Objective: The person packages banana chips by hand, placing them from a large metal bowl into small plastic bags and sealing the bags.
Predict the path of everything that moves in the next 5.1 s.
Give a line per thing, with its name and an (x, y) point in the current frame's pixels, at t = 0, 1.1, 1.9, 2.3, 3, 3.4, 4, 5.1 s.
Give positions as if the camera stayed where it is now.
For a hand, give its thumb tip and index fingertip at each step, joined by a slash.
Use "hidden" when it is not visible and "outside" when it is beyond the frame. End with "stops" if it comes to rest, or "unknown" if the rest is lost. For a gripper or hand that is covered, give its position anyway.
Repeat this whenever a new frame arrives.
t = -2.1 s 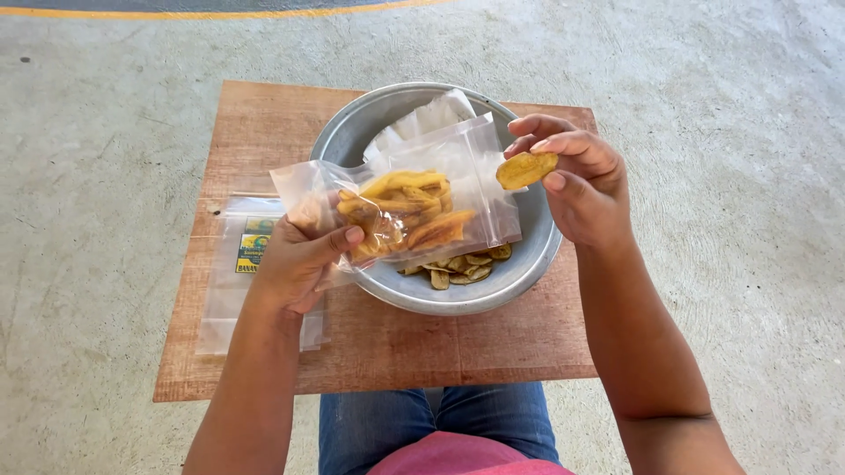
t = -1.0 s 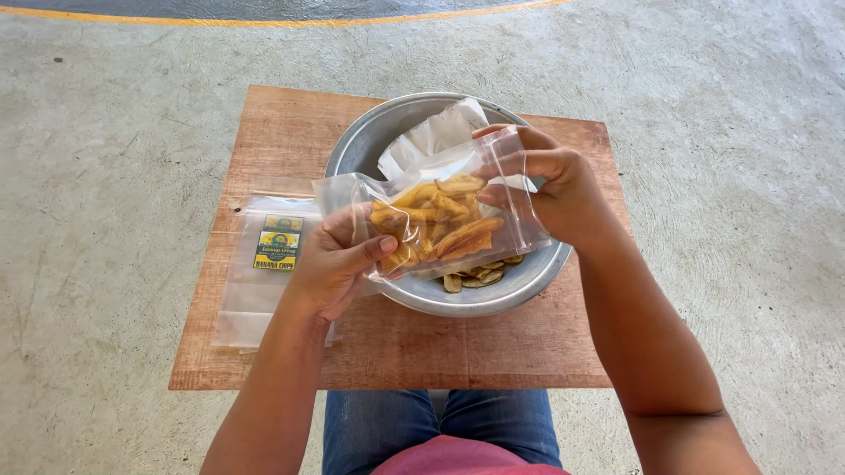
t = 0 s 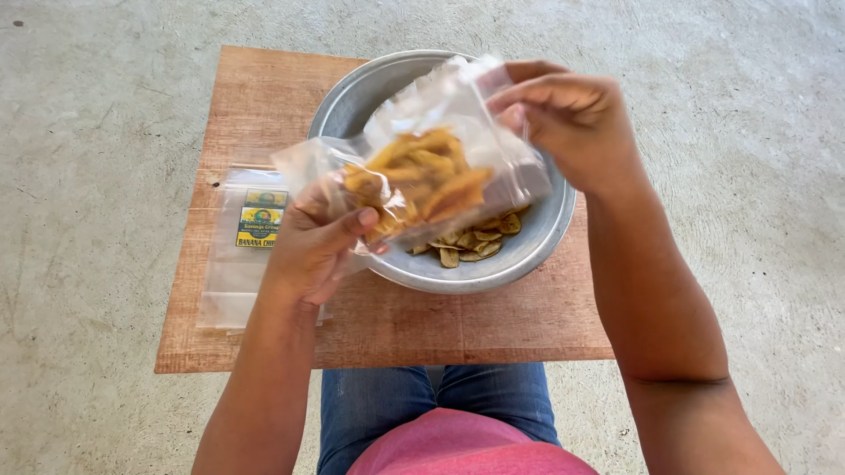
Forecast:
clear zip bag of banana chips: (415, 178) (385, 159) (380, 156) (386, 161) (398, 177) (408, 181) (419, 185) (459, 159)
curled banana chip: hidden hidden hidden hidden (547, 130) (506, 147) (480, 164) hidden
left hand: (372, 212)/(372, 196) (349, 199)/(346, 180) (347, 199)/(343, 170) (351, 200)/(345, 177) (368, 211)/(359, 176) (376, 216)/(369, 179) (379, 216)/(377, 176) (416, 226)/(314, 127)
right hand: (511, 112)/(502, 108) (515, 186)/(510, 149) (476, 228)/(463, 195) (467, 213)/(472, 195) (572, 121)/(566, 114) (531, 137)/(526, 132) (504, 152)/(489, 133) (526, 127)/(515, 117)

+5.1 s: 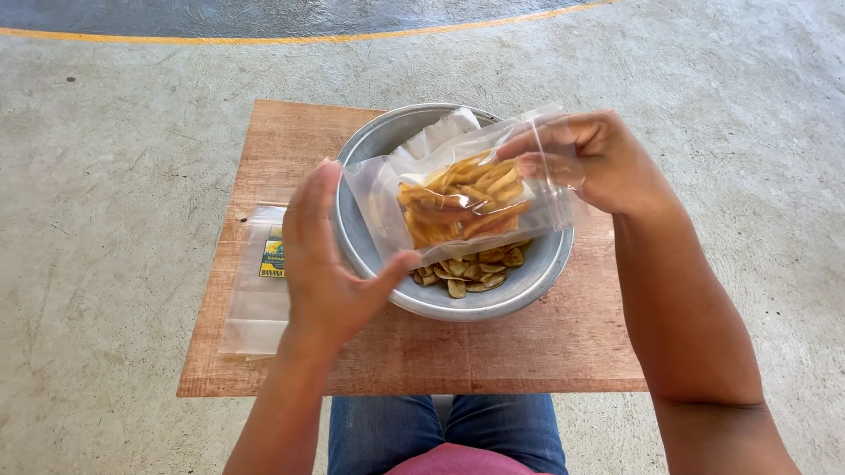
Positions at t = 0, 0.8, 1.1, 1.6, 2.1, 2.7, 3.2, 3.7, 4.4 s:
clear zip bag of banana chips: (459, 195) (457, 246) (454, 241) (358, 209) (391, 228) (406, 237) (439, 256) (440, 252) (443, 258)
small banana chip: hidden hidden hidden hidden hidden hidden (504, 201) (458, 213) (455, 225)
left hand: (421, 255)/(333, 167) (454, 287)/(456, 237) (445, 273)/(453, 238) (348, 231)/(352, 219) (379, 250)/(386, 230) (395, 265)/(403, 238) (436, 298)/(438, 256) (443, 294)/(443, 250) (438, 300)/(460, 254)
right hand: (520, 168)/(510, 159) (490, 215)/(467, 196) (488, 224)/(467, 203) (495, 166)/(482, 154) (457, 264)/(441, 249) (472, 232)/(478, 226) (520, 188)/(513, 186) (473, 204)/(464, 200) (495, 237)/(461, 217)

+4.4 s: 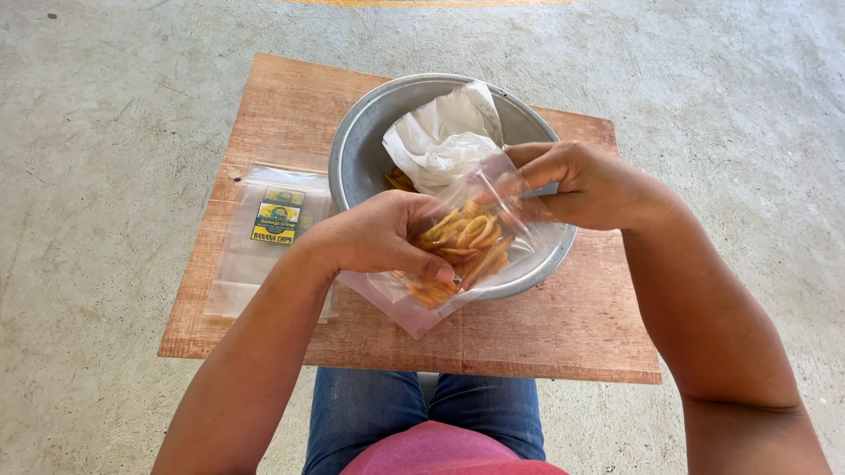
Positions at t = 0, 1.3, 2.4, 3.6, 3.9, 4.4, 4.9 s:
clear zip bag of banana chips: (457, 241) (409, 229) (420, 251) (421, 258) (422, 258) (425, 261) (402, 233)
narrow banana chip: hidden hidden (490, 229) (479, 258) (481, 266) hidden hidden
left hand: (450, 283)/(474, 239) (394, 258)/(406, 229) (413, 288)/(433, 246) (411, 287)/(434, 252) (413, 286)/(432, 251) (416, 288)/(437, 248) (391, 254)/(401, 214)
right hand: (512, 223)/(480, 200) (504, 239)/(502, 235) (509, 217)/(499, 210) (489, 265)/(468, 254) (498, 256)/(483, 242) (490, 265)/(468, 254) (520, 171)/(509, 160)

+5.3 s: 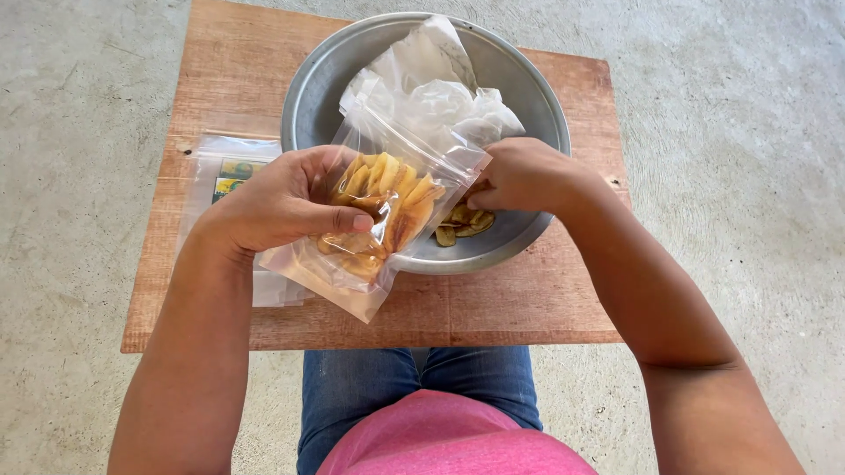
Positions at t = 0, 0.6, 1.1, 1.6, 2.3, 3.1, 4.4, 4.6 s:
clear zip bag of banana chips: (376, 206) (374, 204) (376, 202) (376, 205) (379, 204) (416, 213) (422, 220) (420, 219)
round banana chip: hidden hidden hidden hidden hidden (464, 143) (460, 173) (448, 181)
left hand: (363, 226)/(381, 182) (360, 224)/(378, 180) (365, 222)/(374, 179) (365, 223)/(374, 181) (369, 223)/(378, 179) (419, 248)/(418, 198) (412, 266)/(419, 203) (414, 267)/(420, 202)
right hand: (473, 202)/(477, 185) (468, 189)/(475, 172) (453, 187)/(453, 166) (460, 180)/(460, 167) (474, 175)/(473, 162) (488, 122)/(484, 131) (494, 171)/(477, 168) (485, 180)/(463, 170)

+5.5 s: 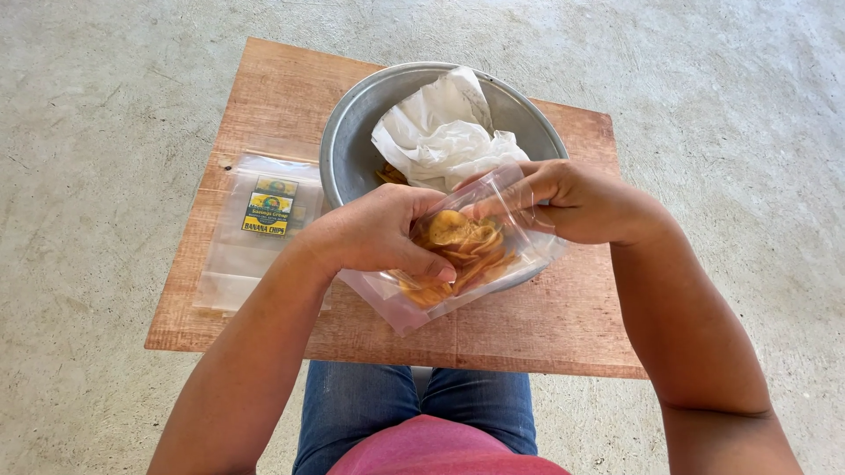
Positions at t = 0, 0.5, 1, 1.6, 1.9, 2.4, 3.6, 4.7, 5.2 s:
clear zip bag of banana chips: (454, 248) (395, 173) (368, 161) (364, 152) (373, 155) (366, 154) (345, 142) (309, 139) (347, 157)
white paper towel: (444, 135) (444, 135) (460, 159) (458, 178) (467, 183) (443, 199) (452, 189) (480, 153) (443, 177)
round banana chip: (449, 227) (369, 148) (336, 139) (333, 140) (339, 143) (332, 143) hidden hidden hidden
left hand: (450, 284)/(454, 239) (387, 166)/(387, 148) (358, 148)/(369, 146) (359, 151)/(364, 148) (363, 159)/(371, 142) (356, 154)/(364, 139) (349, 159)/(339, 128) (298, 159)/(299, 129) (339, 181)/(336, 149)
right hand: (505, 215)/(467, 212) (472, 160)/(470, 117) (445, 199)/(436, 173) (437, 244)/(429, 202) (444, 236)/(438, 202) (433, 261)/(432, 241) (455, 236)/(442, 204) (477, 197)/(467, 171) (423, 259)/(417, 222)

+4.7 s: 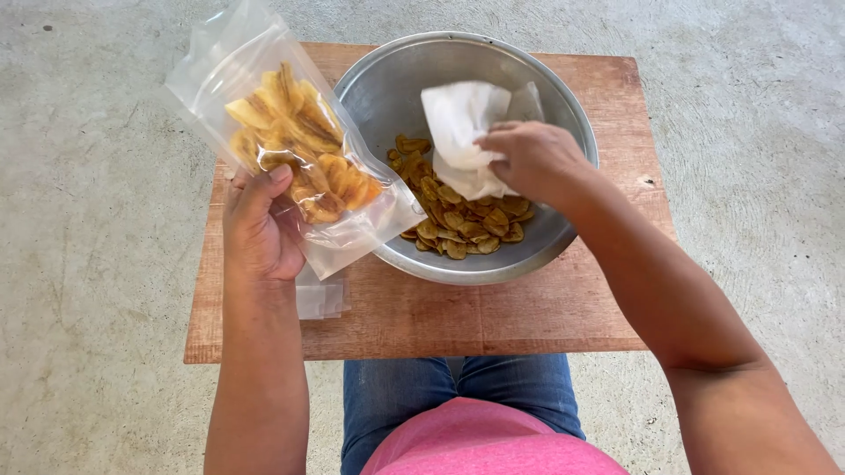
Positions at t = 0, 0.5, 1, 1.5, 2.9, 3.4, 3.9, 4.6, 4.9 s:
clear zip bag of banana chips: (296, 142) (340, 155) (345, 146) (339, 145) (326, 146) (308, 138) (310, 142) (307, 137) (303, 136)
white paper towel: (475, 136) (447, 168) (448, 169) (450, 174) (460, 144) (455, 150) (449, 168) (476, 128) (487, 112)
left hand: (286, 168)/(285, 133) (334, 183)/(328, 147) (344, 177)/(336, 139) (342, 175)/(331, 139) (324, 177)/(316, 140) (309, 169)/(297, 130) (309, 173)/(299, 136) (307, 170)/(297, 132) (300, 169)/(291, 132)
right hand: (489, 172)/(475, 145) (439, 246)/(428, 208) (425, 241)/(419, 218) (440, 220)/(430, 211) (474, 169)/(457, 149) (468, 189)/(449, 161) (459, 196)/(443, 174) (473, 142)/(474, 136) (504, 101)/(498, 85)

